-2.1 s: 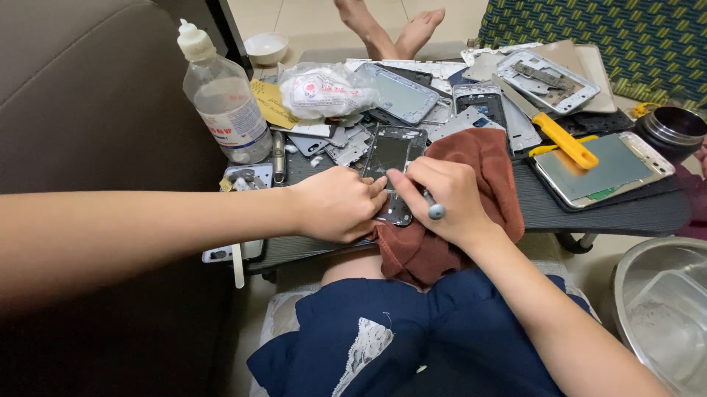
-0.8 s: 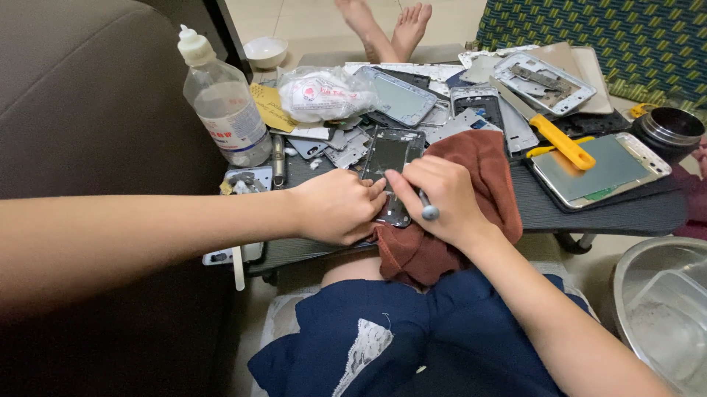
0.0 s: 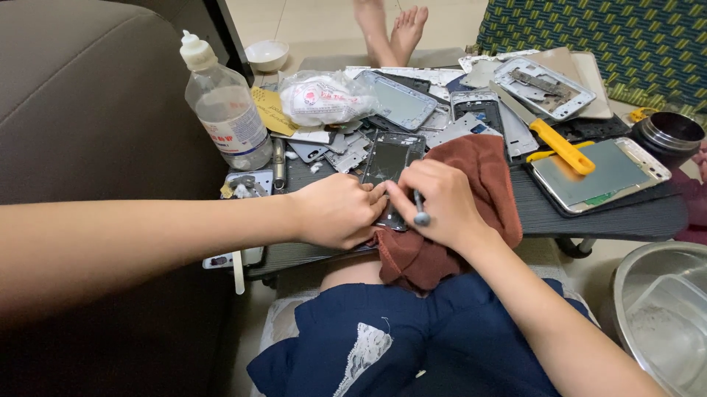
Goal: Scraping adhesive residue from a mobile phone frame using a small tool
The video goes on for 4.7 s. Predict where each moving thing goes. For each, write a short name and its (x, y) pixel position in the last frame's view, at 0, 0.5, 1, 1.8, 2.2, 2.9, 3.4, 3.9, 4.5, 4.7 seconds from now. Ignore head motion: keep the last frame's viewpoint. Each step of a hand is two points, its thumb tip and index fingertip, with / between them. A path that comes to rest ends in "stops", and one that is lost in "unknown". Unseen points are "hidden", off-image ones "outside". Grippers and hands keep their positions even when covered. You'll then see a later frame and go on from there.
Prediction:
right hand: (389, 183)/(408, 197) (390, 181)/(412, 202) (395, 176)/(412, 190) (393, 183)/(414, 199) (389, 185)/(411, 204) (391, 181)/(411, 196) (392, 182)/(417, 203) (391, 181)/(414, 200) (393, 166)/(418, 196) (392, 165)/(415, 197)

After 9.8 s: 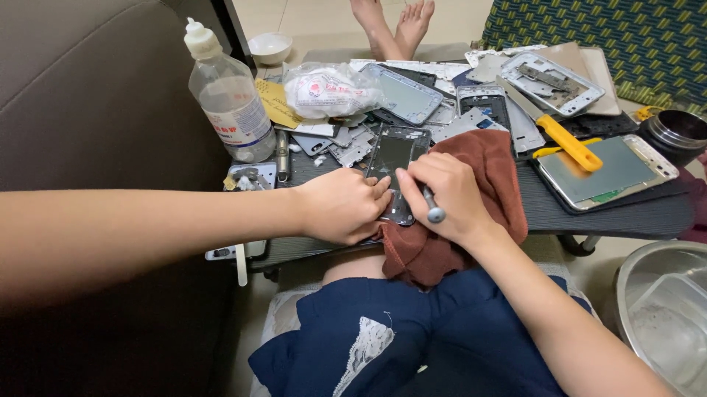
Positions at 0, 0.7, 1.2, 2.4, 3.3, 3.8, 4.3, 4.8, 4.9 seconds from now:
small silver screwdriver: (428, 196) (430, 196) (432, 190) (437, 197) (447, 163) (442, 161) (433, 161) stops
left hand: (370, 223)/(379, 192) (370, 223)/(381, 191) (370, 222)/(381, 190) (370, 223)/(381, 191) (371, 223)/(383, 190) (370, 223)/(382, 190) (371, 223)/(382, 192) (377, 227)/(376, 159) (374, 227)/(363, 175)
right hand: (400, 169)/(415, 189) (408, 163)/(401, 168) (417, 164)/(405, 162) (408, 160)/(410, 182) (421, 155)/(464, 121) (421, 150)/(457, 118) (411, 168)/(457, 111) (411, 169)/(464, 112) (410, 174)/(455, 112)

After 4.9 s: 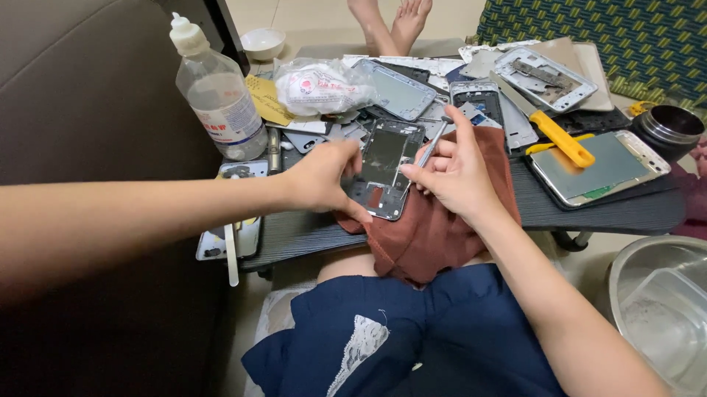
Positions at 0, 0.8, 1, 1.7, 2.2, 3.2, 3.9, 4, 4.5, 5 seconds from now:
left hand: (368, 225)/(357, 173) (370, 225)/(352, 193) stops
right hand: (404, 171)/(449, 109) (413, 160)/(454, 108) (411, 163)/(452, 108) (412, 159)/(454, 112) (413, 159)/(456, 110) (419, 153)/(466, 105) stops

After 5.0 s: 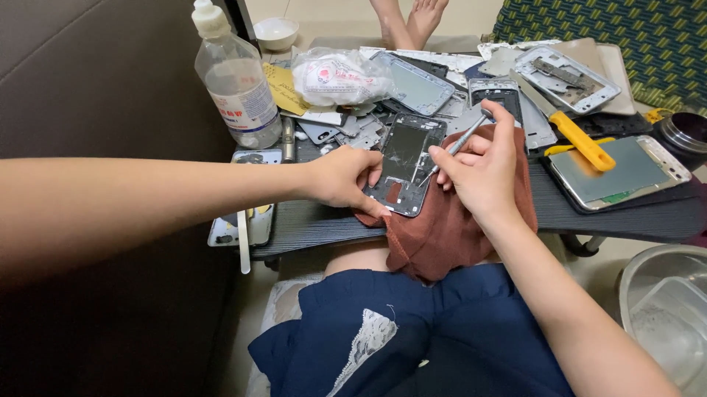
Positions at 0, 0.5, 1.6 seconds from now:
right hand: (436, 152)/(484, 105) (429, 156)/(474, 105) (429, 160)/(469, 106)

